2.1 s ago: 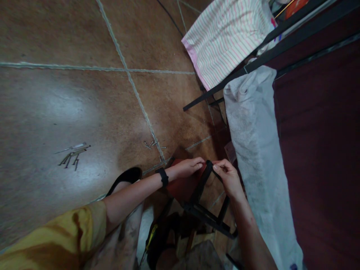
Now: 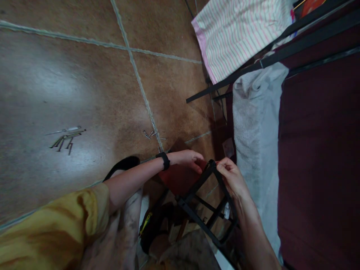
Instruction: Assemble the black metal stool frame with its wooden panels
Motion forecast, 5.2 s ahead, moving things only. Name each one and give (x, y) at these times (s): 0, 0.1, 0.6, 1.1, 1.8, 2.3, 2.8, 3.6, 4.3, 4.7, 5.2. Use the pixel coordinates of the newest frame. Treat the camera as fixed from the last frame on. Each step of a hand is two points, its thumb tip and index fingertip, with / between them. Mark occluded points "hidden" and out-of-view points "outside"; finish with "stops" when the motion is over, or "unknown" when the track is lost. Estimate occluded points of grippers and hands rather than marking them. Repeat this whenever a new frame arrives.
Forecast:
black metal stool frame with wooden panel: (211, 208) (211, 209) (209, 207) (218, 208) (213, 200) (209, 200) (204, 198) (216, 204) (228, 209) (229, 208) (227, 206)
right hand: (217, 166)/(219, 169) (217, 166)/(219, 169) (215, 165)/(217, 167) (217, 164)/(219, 166) (218, 164)/(217, 165) (217, 168)/(214, 166) (211, 166)/(210, 170) (230, 197)/(224, 197) (239, 188)/(232, 195) (237, 185)/(230, 187) (238, 186)/(228, 187)

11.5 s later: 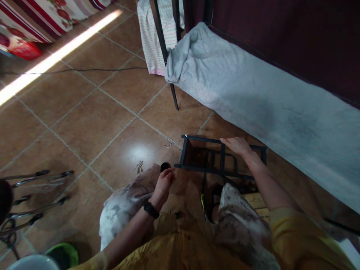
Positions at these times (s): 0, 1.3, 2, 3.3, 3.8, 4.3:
left hand: (172, 173)/(174, 170) (178, 170)/(182, 167) (176, 169)/(180, 168) (180, 169)/(182, 164) (179, 168)/(179, 163) (178, 167)/(180, 167)

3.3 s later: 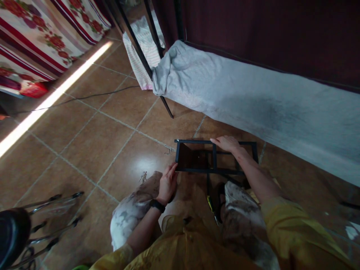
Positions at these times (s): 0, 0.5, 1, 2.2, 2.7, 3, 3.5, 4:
left hand: (177, 172)/(178, 167) (176, 171)/(176, 167) (175, 171)/(177, 170) (179, 140)/(179, 142) (179, 141)/(179, 142) (178, 141)/(180, 142) (205, 173)/(210, 164) (210, 173)/(210, 173)
right hand: (211, 140)/(218, 145) (211, 140)/(217, 145) (211, 140)/(217, 145) (212, 139)/(217, 145) (212, 139)/(217, 145) (211, 140)/(216, 145) (212, 139)/(217, 144) (231, 142)/(227, 139)

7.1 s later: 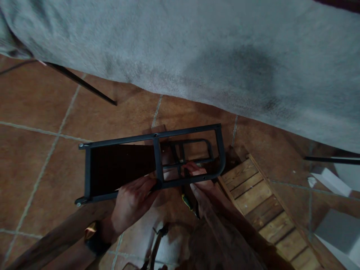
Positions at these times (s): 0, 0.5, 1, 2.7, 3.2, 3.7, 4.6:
yellow and black screwdriver: (188, 203) (188, 203) (188, 203) hidden hidden (198, 192) (175, 192)
left hand: (157, 188)/(156, 187) (158, 187)/(158, 185) (162, 190)/(164, 178) unknown

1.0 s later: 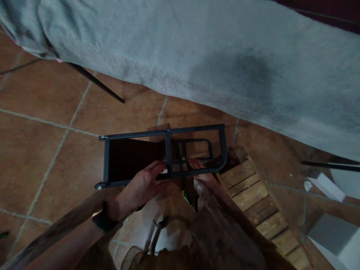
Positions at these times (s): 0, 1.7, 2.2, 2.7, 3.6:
yellow and black screwdriver: (186, 198) hidden hidden (189, 195) (146, 245)

